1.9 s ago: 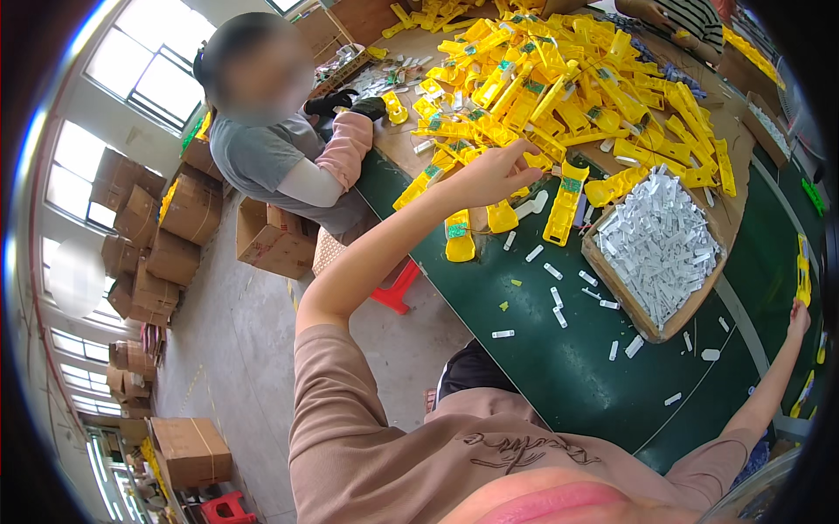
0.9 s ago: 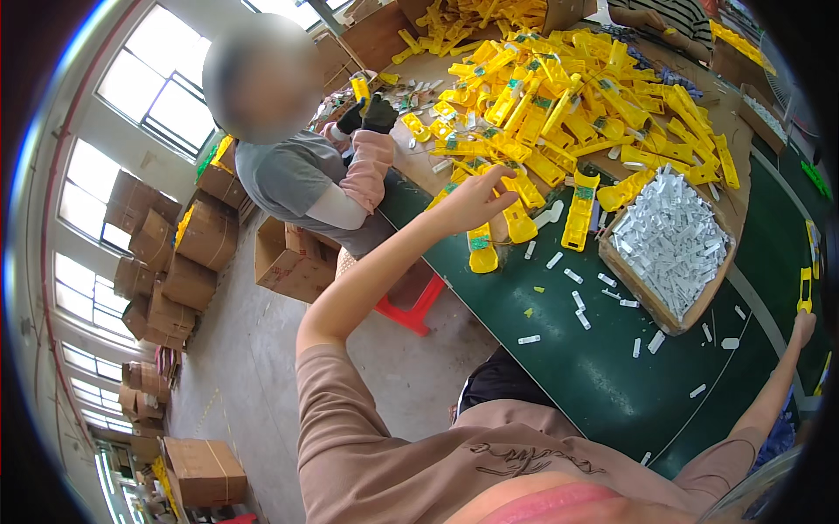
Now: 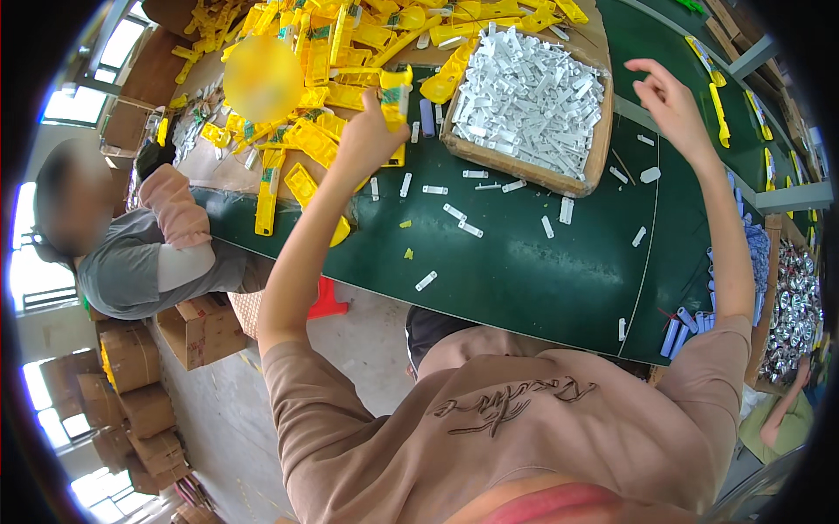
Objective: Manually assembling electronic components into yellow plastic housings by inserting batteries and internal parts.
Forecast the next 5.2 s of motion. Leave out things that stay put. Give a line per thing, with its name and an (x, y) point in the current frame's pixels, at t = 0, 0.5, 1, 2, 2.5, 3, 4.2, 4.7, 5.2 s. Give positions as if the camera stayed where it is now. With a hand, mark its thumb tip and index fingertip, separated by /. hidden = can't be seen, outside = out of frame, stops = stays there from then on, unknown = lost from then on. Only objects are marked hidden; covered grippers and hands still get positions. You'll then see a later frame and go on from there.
yellow housing with circuit board: (395, 111) (375, 265) (432, 397) (511, 354) (541, 280) (562, 294) (538, 307) (517, 291) (495, 255)
left hand: (408, 126)/(371, 94) (347, 220)/(364, 151) (408, 276)/(393, 188) (431, 278)/(478, 230) (495, 259)/(513, 226) (519, 286)/(525, 254) (491, 277)/(492, 212) (479, 264)/(479, 212) (448, 230)/(456, 192)
right hand: (636, 83)/(627, 66) (449, 223)/(389, 157) (484, 287)/(479, 229) (690, 260)/(686, 227) (585, 206)/(564, 132) (616, 195)/(596, 168) (540, 268)/(535, 230) (513, 238)/(509, 228) (489, 236)/(500, 240)

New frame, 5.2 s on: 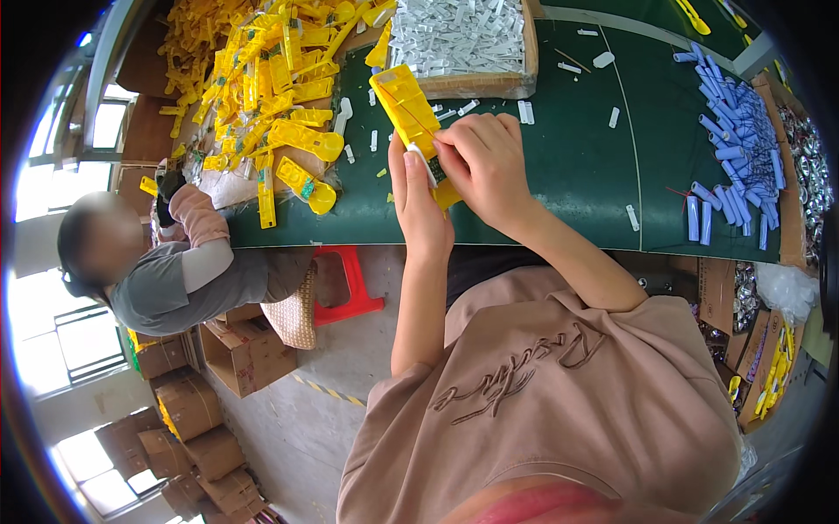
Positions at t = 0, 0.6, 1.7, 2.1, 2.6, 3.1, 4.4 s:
yellow housing with circuit board: (412, 127) (388, 83) (431, 100) (441, 111) (445, 125) (473, 143) (483, 115)
small white plastic strip: hidden hidden (463, 55) (453, 58) (429, 74) (464, 75) hidden
left hand: (403, 153)/(405, 123) (415, 104)/(387, 83) (449, 133)/(433, 101) (465, 156)/(435, 112) (474, 179)/(436, 125) (480, 172)/(477, 137) (444, 135)/(472, 94)
right hand: (442, 146)/(449, 143) (435, 124)/(435, 112) (466, 58)/(453, 57) (485, 43)/(475, 35) (467, 61)/(469, 50) (488, 62)/(488, 56) (533, 71)/(484, 59)

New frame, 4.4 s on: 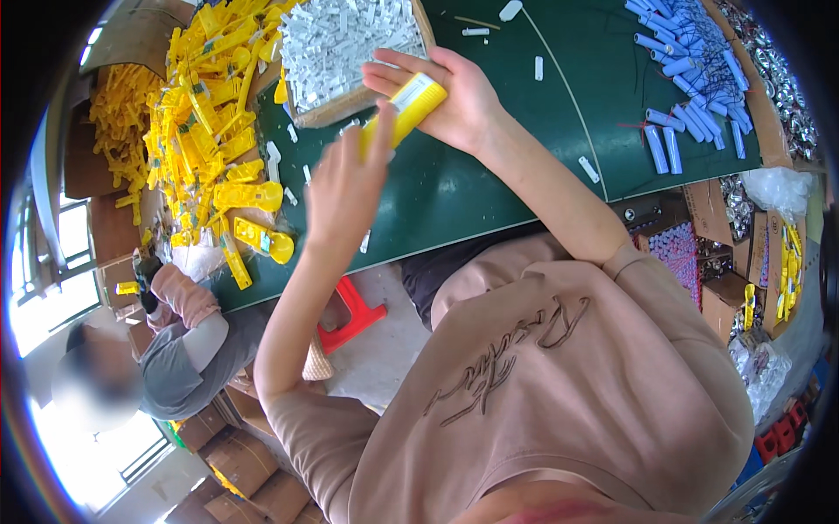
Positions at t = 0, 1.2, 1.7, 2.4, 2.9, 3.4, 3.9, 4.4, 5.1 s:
yellow housing with circuit board: (400, 114) (375, 146) (408, 164) (442, 166) (429, 167) (430, 160) (431, 164) (449, 151) (448, 154)
small white plastic strip: hidden (492, 123) (441, 104) (395, 120) (422, 109) (438, 100) (414, 108) (413, 94) (414, 96)
blue battery with wires: (655, 149) (655, 149) (655, 149) (655, 149) (655, 149) (650, 126) (539, 103) (435, 145) (432, 136)
left hand: (368, 148)/(378, 98) (388, 180)/(372, 145) (418, 214)/(400, 170) (442, 230)/(403, 175) (442, 203)/(428, 163) (449, 185)/(442, 149) (438, 190)/(427, 155) (450, 178)/(430, 142) (451, 174)/(435, 140)
right hand: (438, 49)/(382, 55) (499, 114)/(497, 106) (468, 111)/(447, 105) (423, 115)/(416, 95) (472, 94)/(474, 77) (642, 128)/(652, 125) (543, 109)/(539, 101) (454, 161)/(437, 132) (442, 156)/(428, 141)

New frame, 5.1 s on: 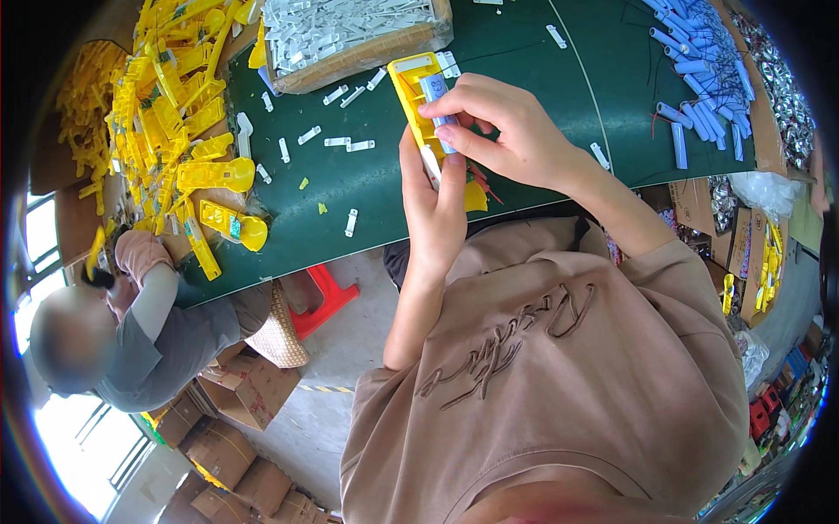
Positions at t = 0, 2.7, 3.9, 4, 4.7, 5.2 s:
left hand: (451, 153)/(432, 114) (198, 201)/(177, 179) (170, 34)/(134, 34) (180, 38)/(143, 41) (189, 205)/(178, 193) (245, 234)/(227, 199)

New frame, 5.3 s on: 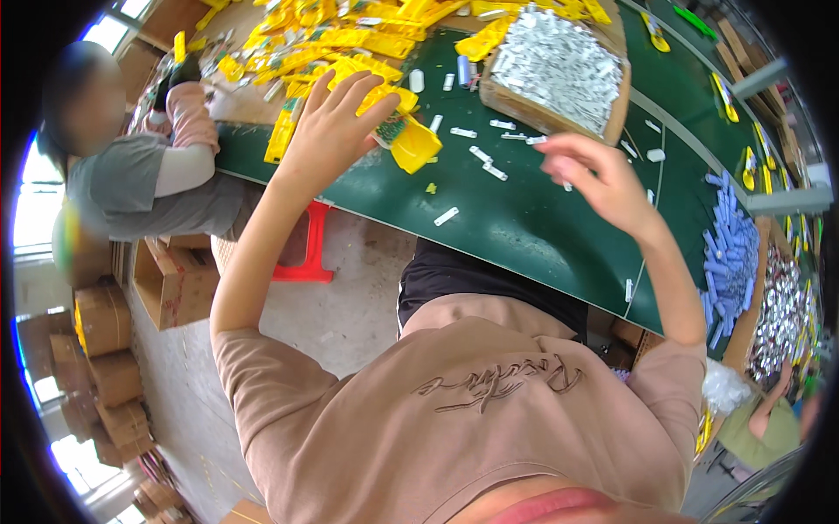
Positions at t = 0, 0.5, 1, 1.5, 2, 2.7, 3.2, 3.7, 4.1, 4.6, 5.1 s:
yellow housing with circuit board: (391, 123) (500, 105) (484, 86) (506, 185) (454, 171) (543, 183) (532, 179) (542, 176) (545, 208) (532, 199) (519, 159)
left hand: (361, 139)/(394, 99) (491, 142)/(465, 40) (482, 104)/(496, 64) (520, 217)/(521, 195) (470, 207)/(475, 184) (527, 186)/(549, 172) (522, 172)/(541, 167) (537, 210)/(532, 169) (535, 225)/(550, 208) (513, 201)/(527, 187) (505, 170)/(508, 133)
right hand: (559, 164)/(547, 143) (530, 173)/(498, 160) (582, 220)/(559, 202) (630, 153)/(602, 116) (567, 90)/(539, 93) (708, 180)/(699, 128) (652, 121)/(644, 73) (589, 116)/(570, 110) (611, 137)/(562, 142) (556, 189)/(559, 142) (541, 205)/(546, 192)

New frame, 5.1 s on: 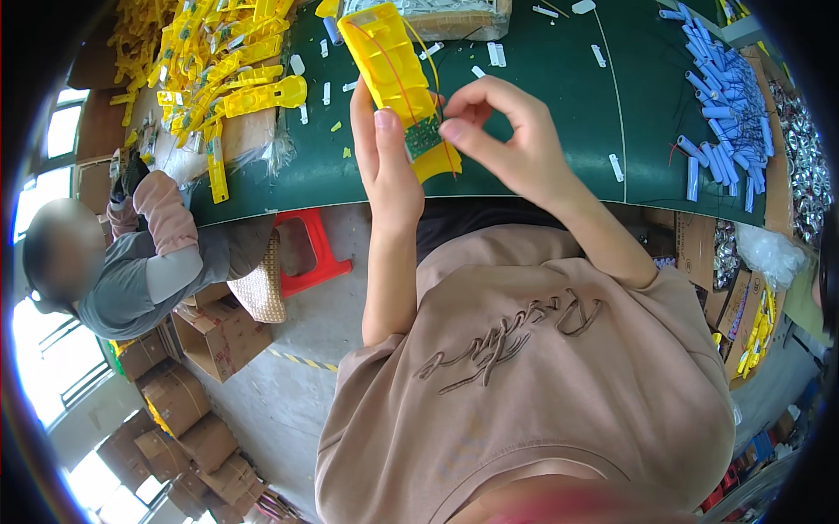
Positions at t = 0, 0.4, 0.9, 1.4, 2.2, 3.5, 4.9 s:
yellow housing with circuit board: (399, 89) (379, 94) (392, 81) (385, 27) (482, 27) (477, 73) (475, 64)
blue battery with wires: hidden hidden hidden hidden (655, 38) (485, 49) (486, 42)
left hand: (384, 108)/(385, 69) (348, 104)/(346, 69) (395, 106)/(368, 71) (410, 56)/(375, 30) (491, 54)/(470, 16) (493, 92)/(470, 50) (493, 92)/(465, 46)
right hand: (448, 123)/(453, 105) (491, 122)/(472, 105) (426, 95)/(439, 96) (426, 82)/(438, 77) (654, 44)/(653, 32) (482, 37)/(477, 15) (465, 20)/(483, 7)

